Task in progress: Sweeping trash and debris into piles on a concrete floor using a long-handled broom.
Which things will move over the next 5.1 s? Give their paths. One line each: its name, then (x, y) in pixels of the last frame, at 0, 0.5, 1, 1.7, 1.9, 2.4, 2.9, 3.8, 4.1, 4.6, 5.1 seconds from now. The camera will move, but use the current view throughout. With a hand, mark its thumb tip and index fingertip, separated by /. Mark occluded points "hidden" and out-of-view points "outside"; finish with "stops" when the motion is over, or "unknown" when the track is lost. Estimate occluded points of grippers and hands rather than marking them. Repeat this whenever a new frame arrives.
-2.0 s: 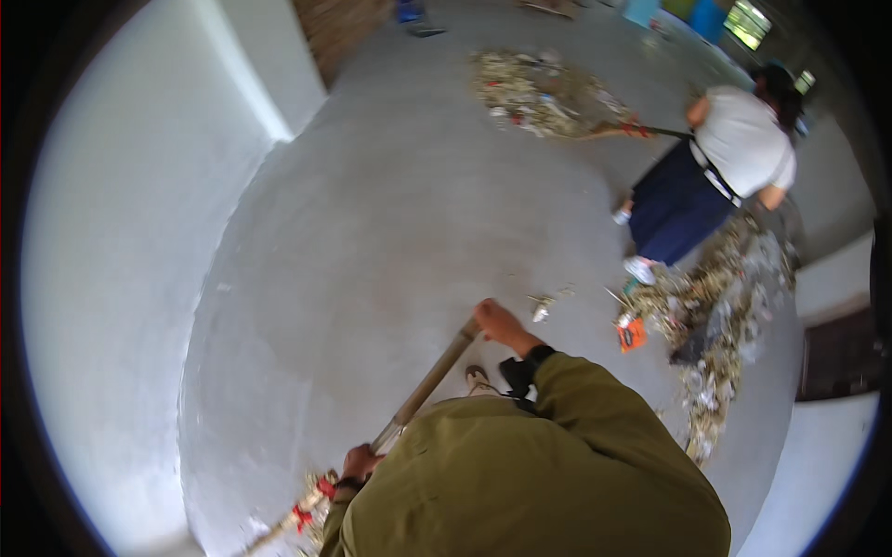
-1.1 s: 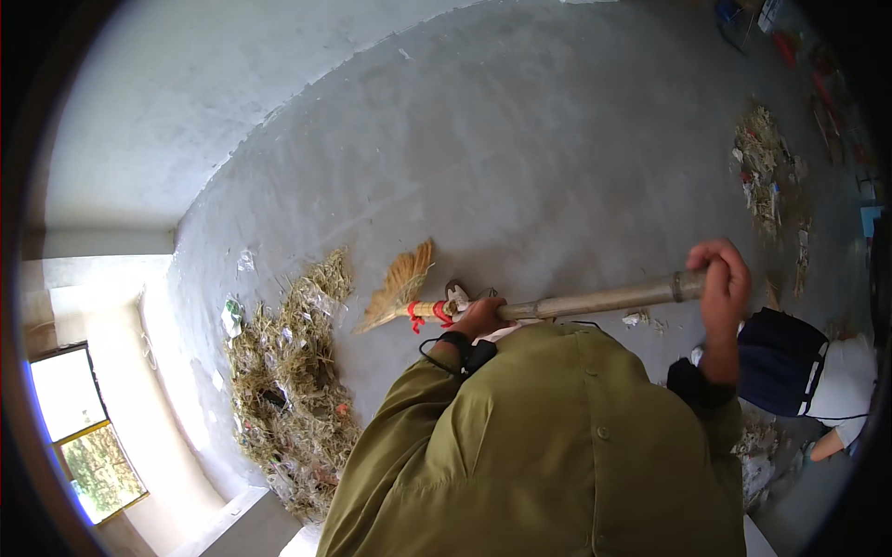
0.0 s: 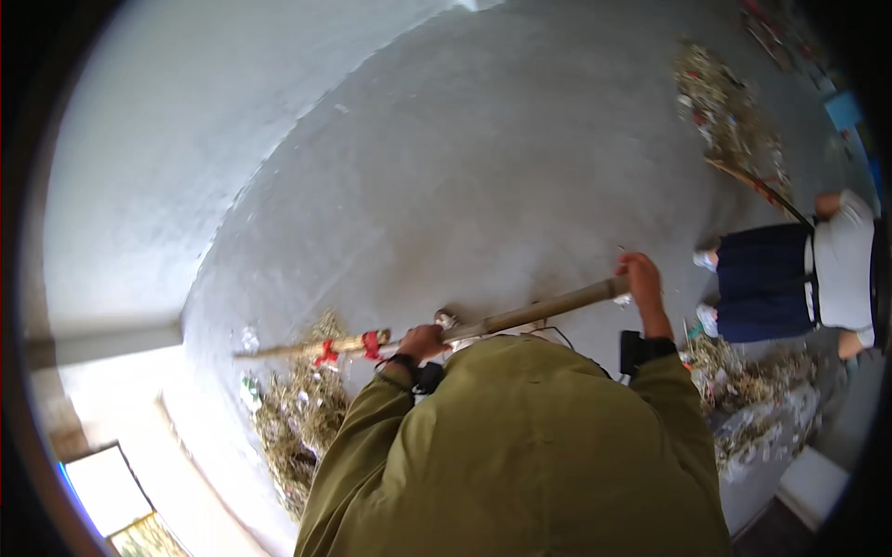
straw broom with bamboo handle: (454, 333) (454, 252) (420, 349) (414, 365) (428, 327) (429, 254) (394, 352) (420, 372) (462, 346) (508, 385) (421, 428)
pile of straw and litter: (300, 418) (300, 418) (269, 445) (289, 431) (289, 431) (289, 431) (267, 448) (300, 434) (300, 434) (300, 434) (292, 517)
left hand: (450, 349)/(442, 336) (471, 254)/(463, 245) (438, 359)/(430, 354) (419, 379)/(412, 372) (429, 339)/(421, 329) (440, 255)/(437, 246) (414, 362)/(408, 351) (408, 384)/(405, 372) (449, 342)/(441, 328) (517, 358)/(511, 344) (433, 422)/(427, 411)
right hand: (632, 263)/(622, 260) (714, 246)/(697, 232) (530, 241)/(518, 246) (549, 249)/(539, 258) (602, 246)/(588, 250) (637, 286)/(624, 284) (489, 267)/(486, 274) (575, 314)/(565, 314) (655, 337)/(645, 330) (728, 483)/(727, 475) (540, 372)/(528, 376)

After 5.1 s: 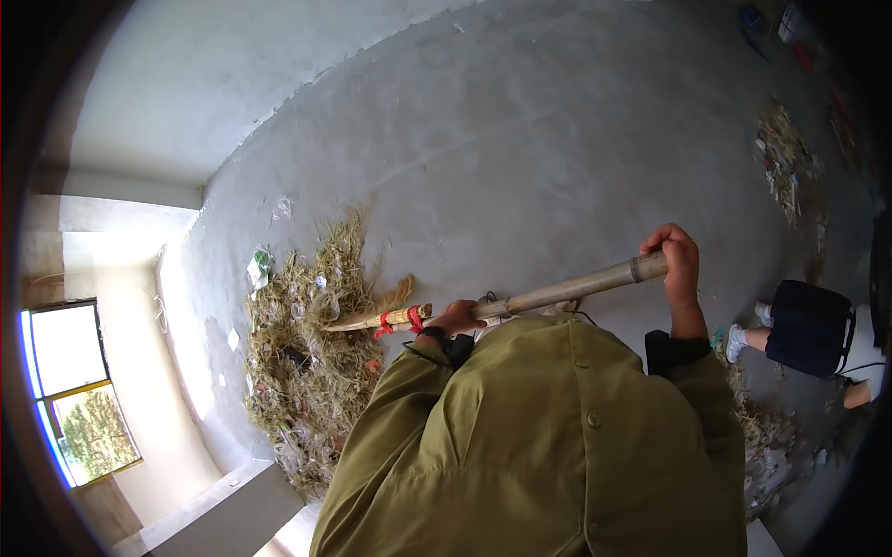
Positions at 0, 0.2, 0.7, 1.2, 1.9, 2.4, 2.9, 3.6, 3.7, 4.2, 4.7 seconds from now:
straw broom with bamboo handle: (491, 309) (481, 331) (491, 308) (602, 260) (455, 347) (505, 306) (702, 306) (616, 302) (584, 299) (487, 311) (434, 347)
pile of straw and litter: (309, 359) (318, 359) (380, 319) (380, 319) (380, 319) (380, 319) (380, 319) (380, 319) (380, 319) (380, 319) (290, 393)
left hand: (483, 324)/(478, 312) (480, 345)/(478, 332) (485, 322)/(480, 309) (603, 272)/(598, 259) (443, 363)/(437, 354) (488, 324)/(485, 309) (667, 313)/(671, 297) (585, 316)/(590, 303) (570, 314)/(572, 301) (501, 313)/(500, 301) (429, 352)/(427, 343)
right hand: (669, 246)/(657, 248) (659, 257)/(649, 257) (673, 266)/(663, 265) (818, 301)/(820, 288) (610, 278)/(602, 286) (688, 273)/(682, 267) unknown

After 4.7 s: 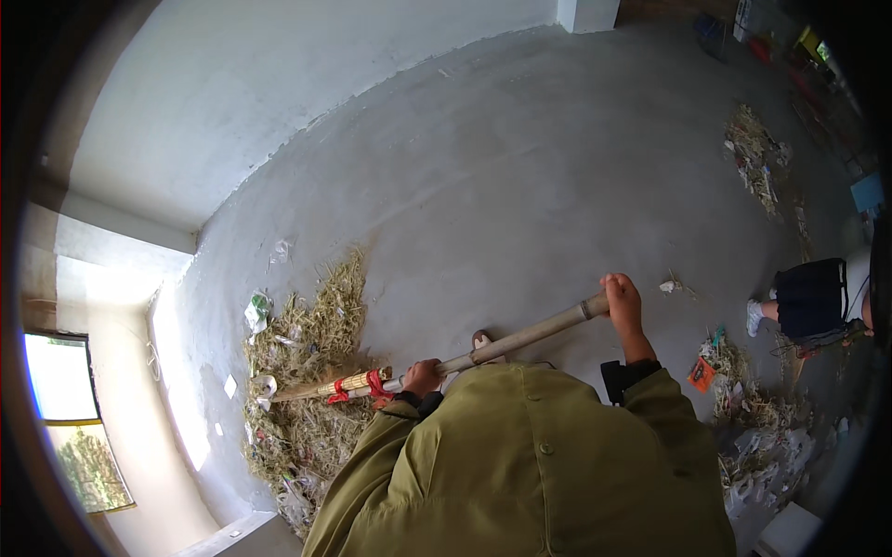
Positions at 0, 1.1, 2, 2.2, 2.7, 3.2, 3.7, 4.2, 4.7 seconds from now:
straw broom with bamboo handle: (452, 365) (548, 323) (481, 312) (464, 322) (411, 391) (419, 363) (455, 283) (404, 288) (377, 348)
pile of straw and litter: (309, 404) (308, 396) (308, 396) (276, 374) (299, 410) (299, 403) (299, 403) (278, 360) (287, 408)
left hand: (444, 376)/(441, 368) (543, 320)/(542, 307) (504, 322)/(502, 309) (482, 335)/(479, 323) (414, 406)/(405, 398) (419, 374)/(407, 366) (457, 289)/(455, 280) (431, 307)/(430, 295) (389, 365)/(379, 360)
right hand: (610, 279)/(605, 291) (744, 404)/(734, 398) (701, 382)/(686, 379) (683, 318)/(665, 321) (584, 285)/(576, 295) (616, 268)/(604, 276) (698, 333)/(681, 327) (527, 280)/(523, 287) (520, 241)/(509, 249)

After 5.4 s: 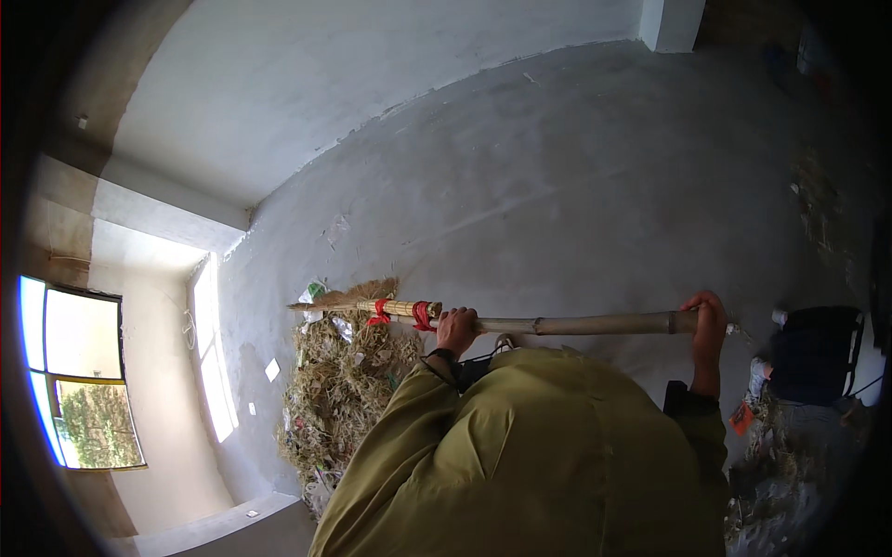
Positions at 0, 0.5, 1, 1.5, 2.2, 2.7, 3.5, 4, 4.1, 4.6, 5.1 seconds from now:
straw broom with bamboo handle: (488, 324) (504, 281) (449, 343) (469, 363) (574, 323) (614, 299) (497, 342) (534, 361) (559, 361) (621, 395) (448, 400)
pile of straw and litter: (341, 397) (341, 397) (316, 390) (349, 361) (349, 361) (349, 361) (344, 364) (371, 369) (371, 369) (371, 369) (346, 400)
left hand: (483, 330)/(474, 322) (513, 285)/(514, 279) (464, 353)/(458, 344) (468, 375)/(460, 366) (556, 324)/(554, 313) (600, 304)/(604, 290) (492, 356)/(487, 341) (514, 368)/(510, 353) (538, 367)/(535, 352) (594, 396)/(598, 383) (443, 405)/(440, 396)
right hand: (704, 305)/(694, 306) (691, 362)/(689, 361) (610, 302)/(600, 308) (666, 304)/(656, 309) (777, 418)/(769, 413) (722, 428)/(716, 425) (656, 331)/(644, 334) (761, 346)/(758, 335) (792, 364)/(790, 351) (804, 483)/(802, 474) (640, 385)/(629, 389)

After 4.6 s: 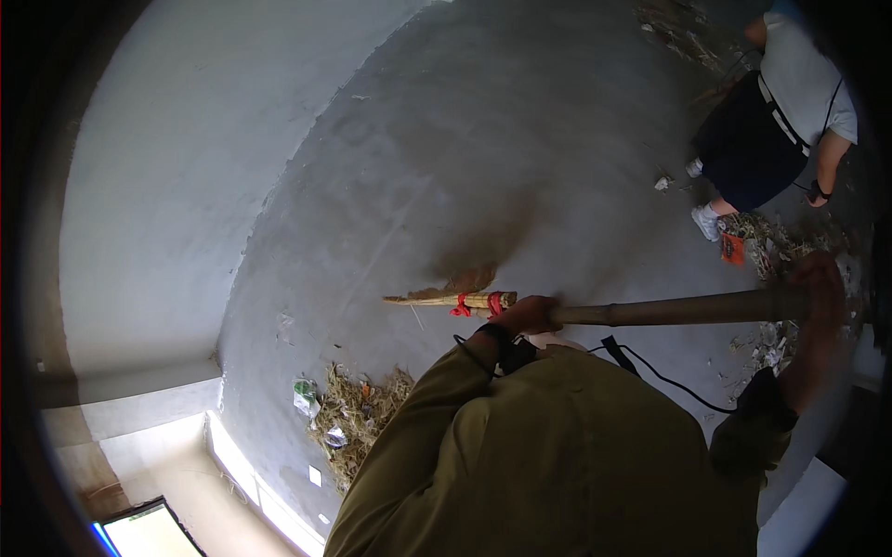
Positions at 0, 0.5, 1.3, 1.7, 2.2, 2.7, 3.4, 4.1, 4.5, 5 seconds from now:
straw broom with bamboo handle: (562, 315) (437, 412) (419, 401) (399, 335) (389, 312) (318, 274) (361, 348) (331, 312) (315, 296) (344, 355)
pile of straw and litter: (354, 422) (355, 462) (325, 434) (325, 434) (325, 434) (325, 434) (319, 456) (300, 439) (300, 439) (269, 449)
left hand: (556, 329)/(554, 314) (444, 418)/(438, 412) (423, 409)/(419, 399) (406, 349)/(398, 342) (407, 325)/(403, 318) (369, 276)/(362, 271) (391, 360)/(385, 356) (360, 318)/(353, 318) (357, 304)/(353, 297) (375, 365)/(372, 362)
right hand: (818, 268)/(808, 260) (587, 292)/(581, 302) (552, 295)/(545, 302) (554, 229)/(544, 236) (538, 186)/(530, 196) (307, 192)/(330, 188) (389, 183)/(395, 193) (411, 186)/(413, 195) (323, 208)/(336, 206) (351, 205)/(362, 213)

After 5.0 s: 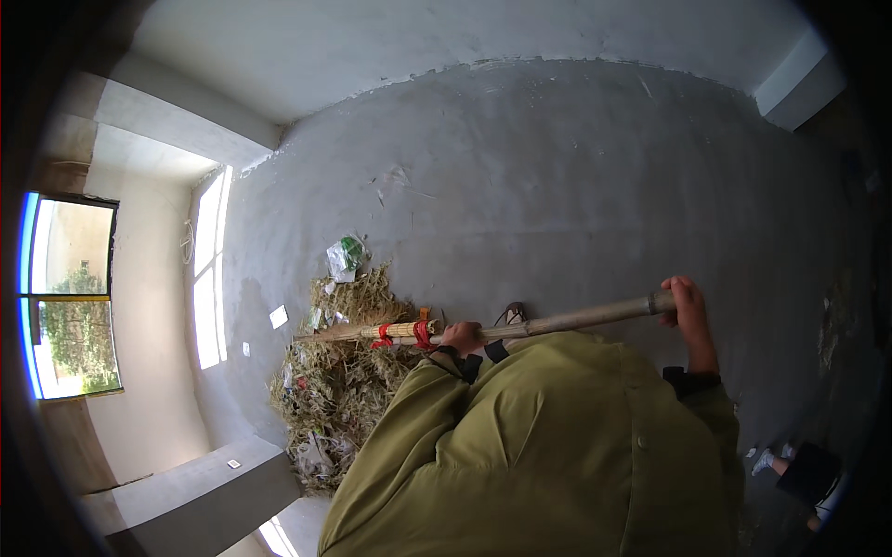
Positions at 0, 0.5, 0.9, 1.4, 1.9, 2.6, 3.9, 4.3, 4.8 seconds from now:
straw broom with bamboo handle: (492, 333) (494, 333) (514, 267) (539, 229) (484, 295) (481, 307) (478, 218) (455, 279) (449, 272)
pile of straw and litter: (341, 383) (363, 355) (363, 355) (363, 355) (323, 312) (341, 350) (319, 313) (338, 370) (329, 353)
left hand: (486, 343)/(481, 333) (482, 340)/(479, 330) (502, 269)/(499, 260) (534, 239)/(535, 230) (483, 310)/(480, 299) (473, 322)/(469, 313) (489, 251)/(484, 238) (470, 302)/(458, 300) (454, 293)/(445, 285)
right hand: (679, 280)/(670, 287) (683, 304)/(670, 311) (713, 335)/(696, 331) (695, 355)/(697, 341) (664, 304)/(660, 308) (656, 225)/(647, 235) (653, 154)/(649, 159) (573, 135)/(575, 147) (618, 158)/(611, 171)

